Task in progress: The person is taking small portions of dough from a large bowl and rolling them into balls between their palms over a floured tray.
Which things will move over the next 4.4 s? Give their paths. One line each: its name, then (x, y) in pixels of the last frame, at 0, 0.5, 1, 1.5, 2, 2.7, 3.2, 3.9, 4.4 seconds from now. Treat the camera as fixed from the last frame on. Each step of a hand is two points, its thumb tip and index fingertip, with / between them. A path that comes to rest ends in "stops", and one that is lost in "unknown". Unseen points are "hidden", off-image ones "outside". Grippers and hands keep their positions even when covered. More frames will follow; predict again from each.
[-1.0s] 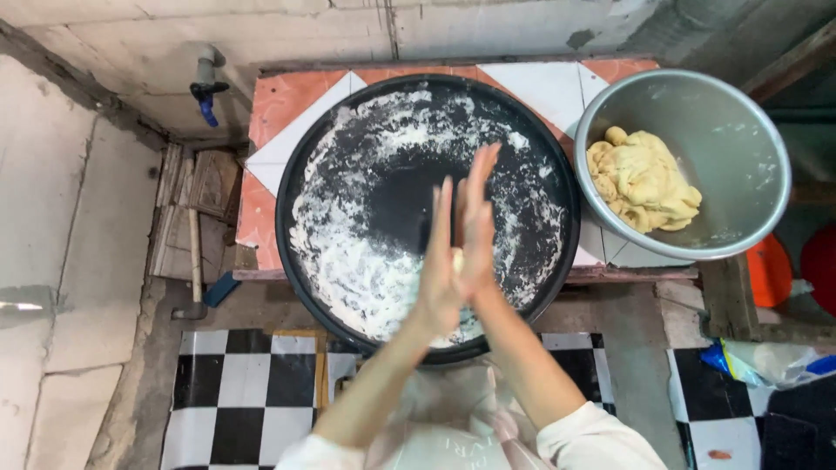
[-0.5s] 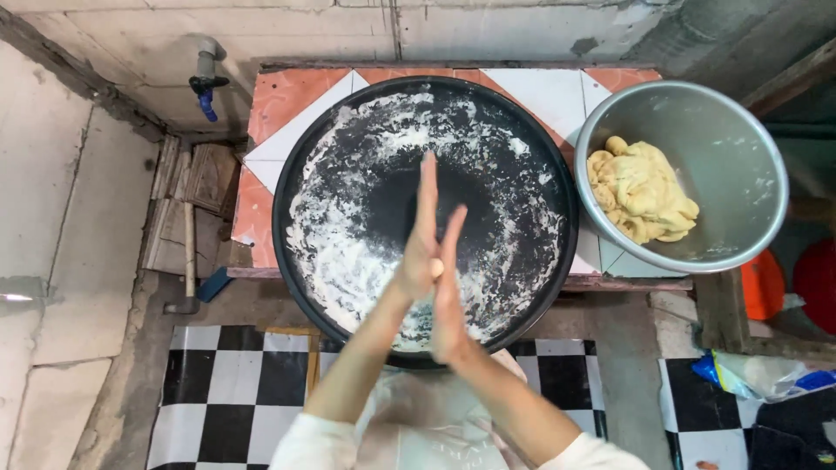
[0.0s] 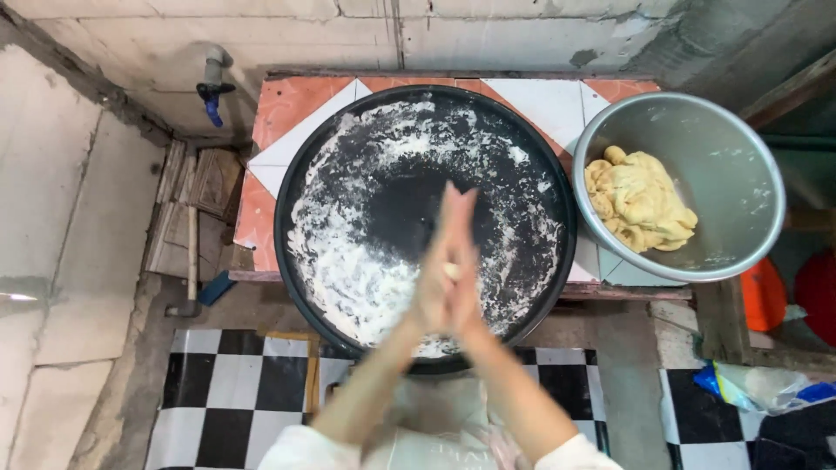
small piece of dough: (451, 270) (473, 256) (449, 242) (432, 231) (437, 243) (422, 242) (433, 235) (437, 231) (404, 205)
left hand: (464, 274)/(444, 184) (471, 332)/(467, 214) (455, 239)/(475, 223) (431, 215)/(458, 247) (443, 244)/(471, 257) (413, 215)/(447, 229) (406, 190)/(445, 196) (419, 211)/(457, 207) (406, 202)/(426, 208)
right hand: (509, 205)/(508, 160) (498, 214)/(495, 167) (474, 236)/(489, 191) (436, 260)/(428, 236) (442, 255)/(423, 267) (427, 263)/(416, 263) (439, 268)/(425, 279) (454, 261)/(438, 247) (467, 261)/(462, 242)

